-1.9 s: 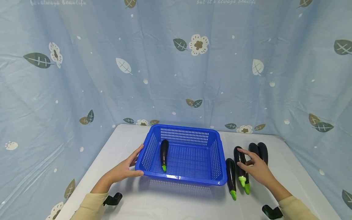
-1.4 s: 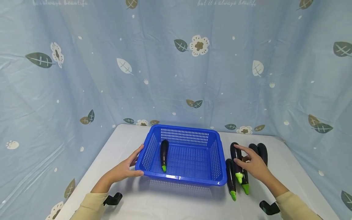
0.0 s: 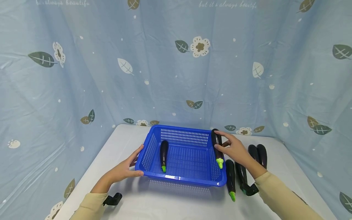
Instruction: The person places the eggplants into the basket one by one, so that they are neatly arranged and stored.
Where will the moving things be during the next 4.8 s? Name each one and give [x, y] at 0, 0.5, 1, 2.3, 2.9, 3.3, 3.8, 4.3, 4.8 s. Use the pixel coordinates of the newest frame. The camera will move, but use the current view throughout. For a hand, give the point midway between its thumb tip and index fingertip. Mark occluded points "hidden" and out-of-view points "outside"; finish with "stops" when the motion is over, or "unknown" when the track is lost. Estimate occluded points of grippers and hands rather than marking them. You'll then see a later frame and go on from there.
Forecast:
dark purple eggplant with pale green stem: [217, 147] [207, 144] [200, 144] [180, 152] [174, 154] stops
right hand: [215, 140] [204, 137] [197, 136] [175, 145] [169, 149] [168, 150] [169, 149] [176, 148] [185, 144]

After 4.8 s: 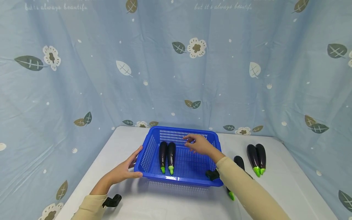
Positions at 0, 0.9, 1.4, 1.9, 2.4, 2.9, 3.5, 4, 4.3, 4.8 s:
right hand: [183, 144] [201, 135] [211, 136] [222, 141] [231, 148] [235, 157] [234, 162] stops

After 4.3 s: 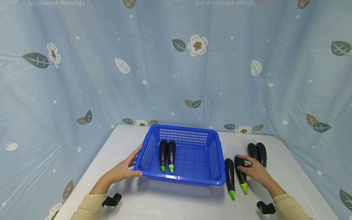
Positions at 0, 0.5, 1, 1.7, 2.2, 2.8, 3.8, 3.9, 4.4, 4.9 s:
dark purple eggplant with green stem: [241, 173] [242, 172] [241, 168] [236, 163] [234, 159] [229, 151] [212, 147] [210, 146] [204, 144] [196, 146]
right hand: [238, 164] [238, 162] [237, 158] [233, 153] [231, 148] [226, 141] [209, 137] [207, 137] [200, 135] [192, 136]

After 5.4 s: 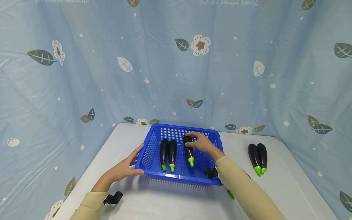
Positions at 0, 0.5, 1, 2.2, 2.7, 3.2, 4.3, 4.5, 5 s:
dark purple eggplant with green stem: [189, 150] [185, 152] [182, 156] stops
right hand: [184, 141] [180, 144] [178, 149] [184, 143] [190, 142] [197, 139] [218, 139] [224, 141] [238, 149]

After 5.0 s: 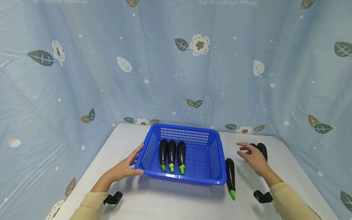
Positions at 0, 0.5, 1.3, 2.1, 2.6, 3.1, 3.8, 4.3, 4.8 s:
dark purple eggplant with green stem: [263, 155] [263, 155] [263, 155] [263, 157] [263, 157] [263, 157] [259, 153] [256, 153] [249, 152]
right hand: [237, 149] [255, 151] [264, 152] [264, 153] [265, 153] [264, 153] [261, 149] [257, 148] [249, 148]

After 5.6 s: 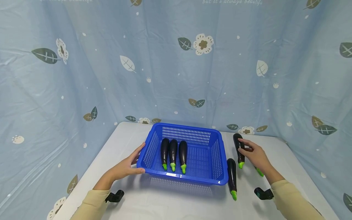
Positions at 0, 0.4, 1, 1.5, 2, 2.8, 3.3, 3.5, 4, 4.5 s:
dark purple eggplant with green stem: [240, 150] [235, 148] [226, 146] [219, 143] [207, 144] [197, 150] [195, 154] [194, 154] stops

